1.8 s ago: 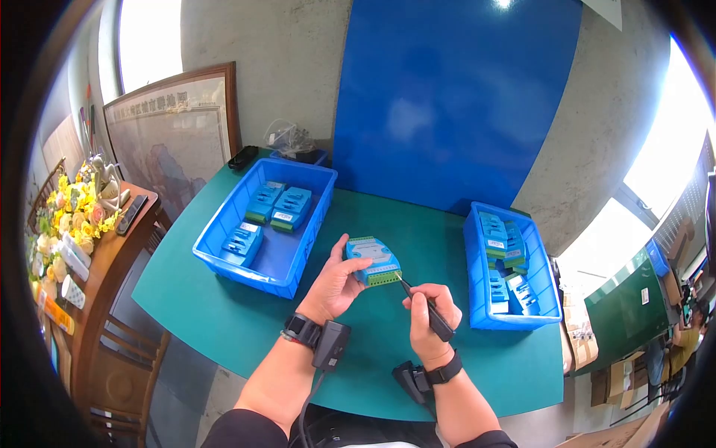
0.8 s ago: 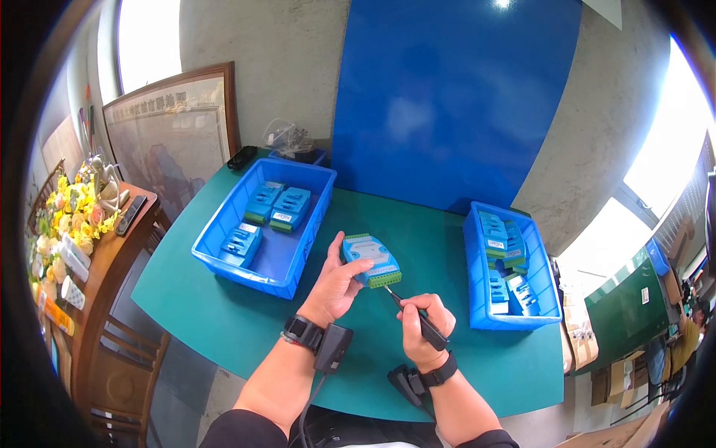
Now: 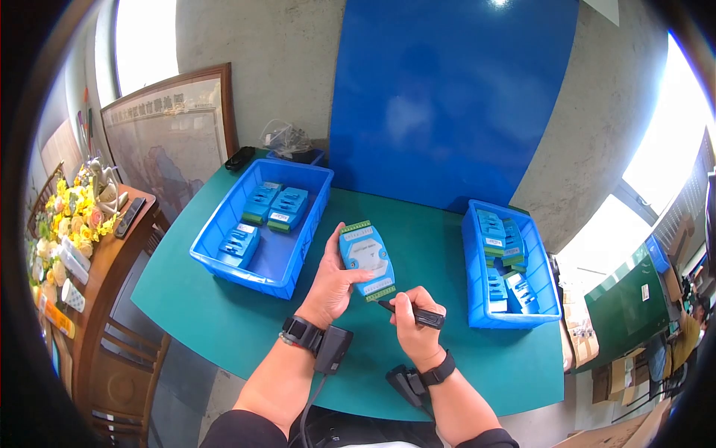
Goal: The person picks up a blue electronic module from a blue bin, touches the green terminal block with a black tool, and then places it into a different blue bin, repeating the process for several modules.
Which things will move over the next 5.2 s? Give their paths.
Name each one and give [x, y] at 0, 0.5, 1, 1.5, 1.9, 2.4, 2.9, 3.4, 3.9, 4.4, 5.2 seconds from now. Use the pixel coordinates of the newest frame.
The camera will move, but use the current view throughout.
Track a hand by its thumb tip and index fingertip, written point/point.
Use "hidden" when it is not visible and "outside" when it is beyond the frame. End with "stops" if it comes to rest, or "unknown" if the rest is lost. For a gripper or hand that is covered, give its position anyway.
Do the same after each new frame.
black pen-shaped tool: [414, 314] [429, 304] [433, 302] [423, 303] [441, 286] [439, 287] [413, 296] [437, 282] [438, 277] [453, 281] [458, 278]
blue module with green terminals: [367, 261] [367, 261] [378, 273] [388, 284] [385, 279] [417, 288] [374, 272] [283, 237] [273, 253] stops
blue module with green terminals: [491, 231] [491, 231] [491, 231] [491, 231] [491, 231] [491, 231] [491, 231] [491, 231] [491, 231] [493, 234] [454, 241]
left hand: [372, 276]/[347, 226] [371, 277]/[351, 226] [379, 289]/[375, 244] [388, 301]/[389, 257] [385, 295]/[384, 248] [424, 297]/[404, 250] [384, 294]/[352, 225] [292, 250]/[273, 223] [359, 209]/[345, 185] [493, 262]/[494, 220] [459, 274]/[468, 221]
right hand: [394, 295]/[397, 307] [413, 285]/[413, 299] [419, 289]/[426, 283] [410, 291]/[414, 285] [425, 272]/[432, 263] [418, 275]/[421, 268] [398, 287]/[399, 280] [424, 272]/[425, 266] [424, 266]/[422, 263] [439, 264]/[433, 264] [445, 262]/[439, 260]

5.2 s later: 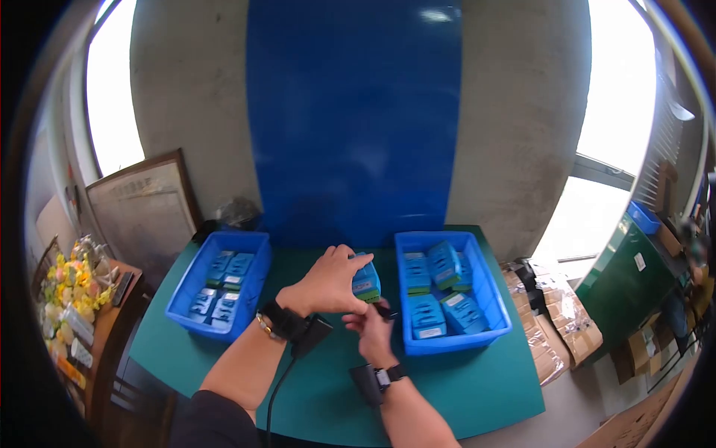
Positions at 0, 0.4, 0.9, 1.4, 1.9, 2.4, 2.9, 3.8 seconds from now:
black pen-shaped tool: [384, 310] [341, 322] [331, 325] [341, 335] [334, 345] [333, 340] [334, 335] [326, 338]
blue module with green terminals: [364, 278] [323, 321] [309, 320] stops
left hand: [362, 308]/[367, 258] [326, 345]/[318, 295] [284, 299]/[305, 304] [279, 299]/[290, 309] [273, 297]/[291, 302] [273, 298]/[288, 301] [275, 298]/[289, 302] [280, 300]/[292, 303]
right hand: [365, 298]/[363, 297] [322, 319]/[331, 311] [313, 318]/[321, 313] [334, 319]/[328, 332] [323, 329]/[323, 336] [325, 322]/[323, 331] stops

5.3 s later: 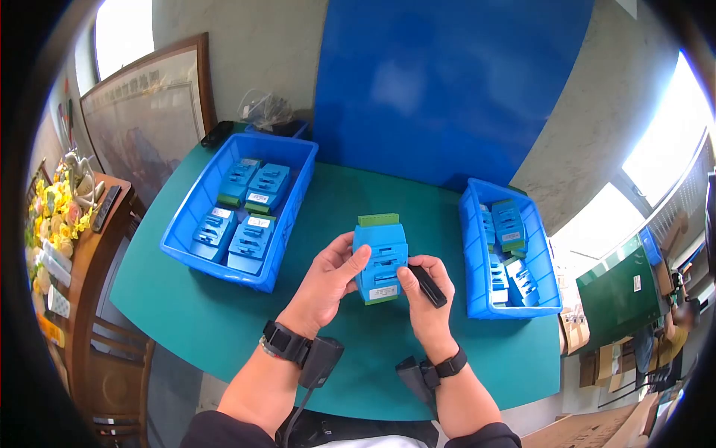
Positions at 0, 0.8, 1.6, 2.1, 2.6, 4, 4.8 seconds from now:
black pen-shaped tool: [425, 283] [452, 286] [446, 292] [456, 287] [466, 273] [455, 283] [441, 276]
blue module with green terminals: [380, 259] [367, 256] [364, 248] [373, 253] [367, 247] [409, 254] [247, 159]
left hand: [365, 244]/[371, 237] [359, 243]/[352, 235] [378, 264]/[343, 226] [394, 289]/[356, 234] [393, 285]/[351, 231] [424, 302]/[378, 244] [261, 184]/[231, 174]
right hand: [401, 270]/[409, 261] [466, 269]/[440, 276] [448, 270]/[430, 287] [459, 262]/[443, 286] [454, 257]/[452, 261] [435, 258]/[436, 261] [425, 260]/[424, 259]

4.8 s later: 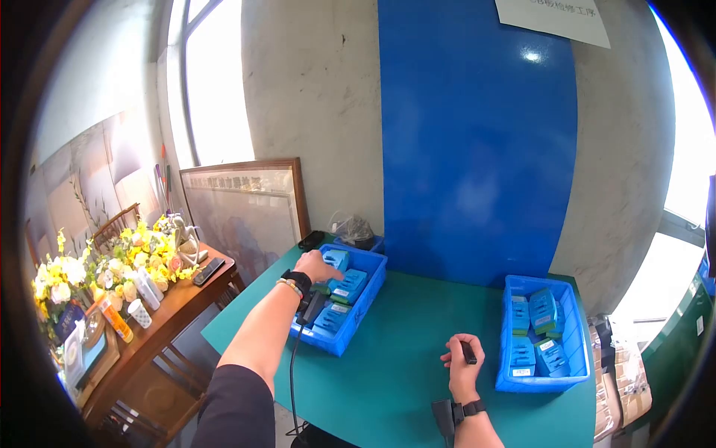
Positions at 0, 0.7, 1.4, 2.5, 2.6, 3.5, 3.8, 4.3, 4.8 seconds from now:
black pen-shaped tool: [468, 352] [464, 349] hidden [467, 353] [468, 350] [449, 361] [443, 361] [439, 365] [429, 368]
blue module with green terminals: [543, 309] [543, 309] [546, 312] [438, 343] [440, 342] [418, 330] stops
left hand: [342, 281]/[321, 272] [344, 272]/[325, 252] [542, 303]/[542, 302] [425, 343]/[425, 335] [427, 341]/[429, 330] [389, 316]/[403, 322] stops
right hand: [454, 339]/[455, 339] [449, 338]/[450, 338] [449, 353]/[438, 343] [450, 339]/[455, 335] [451, 341]/[460, 334] [450, 354]/[449, 351] [440, 353]/[444, 351] [434, 356]/[436, 354] [419, 360]/[425, 357]

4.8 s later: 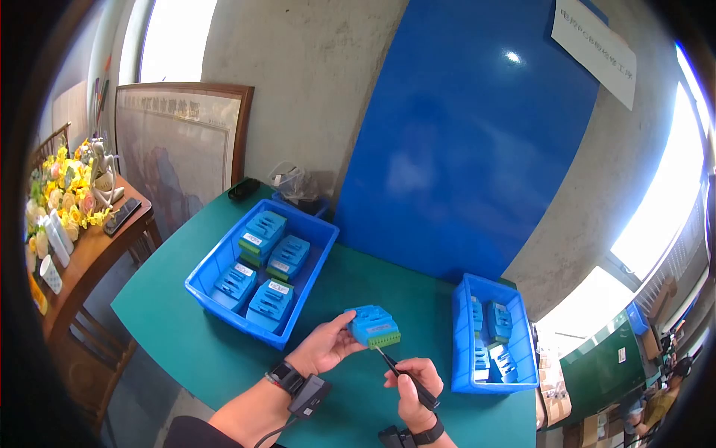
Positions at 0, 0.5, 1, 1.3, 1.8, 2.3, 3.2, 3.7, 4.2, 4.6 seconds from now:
black pen-shaped tool: [409, 381] [436, 354] [430, 362] [418, 359] [437, 372] [432, 376] [426, 376] [420, 369] [429, 365] [434, 361]
blue module with green terminals: [375, 327] [379, 331] [400, 332] [384, 340] [376, 325] [375, 325] stops
left hand: [350, 312]/[364, 318] [365, 326]/[371, 318] [366, 321]/[373, 327] [363, 315]/[383, 331] [358, 319]/[357, 303] [360, 323]/[350, 302] [367, 335]/[357, 302] [368, 340]/[357, 300] stops
right hand: [401, 374]/[401, 367] [424, 345]/[430, 338] [405, 353]/[424, 345] [393, 357]/[413, 344] [447, 367]/[426, 357] [440, 367]/[420, 360] [410, 367]/[413, 363] [402, 363]/[401, 360] [412, 358]/[411, 356] [419, 354]/[418, 352]

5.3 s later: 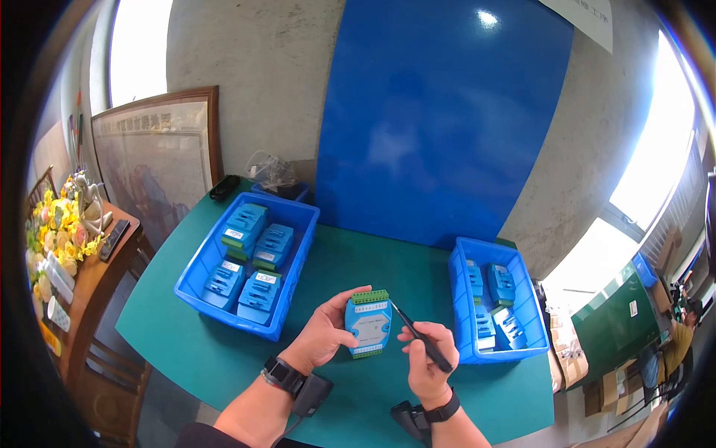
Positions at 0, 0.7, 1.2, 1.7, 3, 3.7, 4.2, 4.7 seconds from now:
black pen-shaped tool: [425, 340] [405, 345] [413, 350] [399, 352] [399, 355] [418, 321] [438, 324] [444, 323]
blue module with green terminals: [368, 323] [370, 325] [371, 326] [369, 326] [365, 317] [374, 312] [401, 338] [375, 317]
left hand: [357, 348]/[370, 289] [357, 349]/[373, 295] [357, 350]/[375, 298] [355, 348]/[372, 297] [358, 339]/[361, 288] [348, 300]/[358, 287] [375, 338]/[376, 338] [366, 317]/[365, 307]
right hand: [411, 339]/[417, 326] [398, 346]/[398, 334] [398, 350]/[401, 336] [394, 352]/[393, 338] [394, 355]/[385, 344] [386, 336]/[411, 314] [424, 315]/[432, 311] [429, 319]/[438, 306]

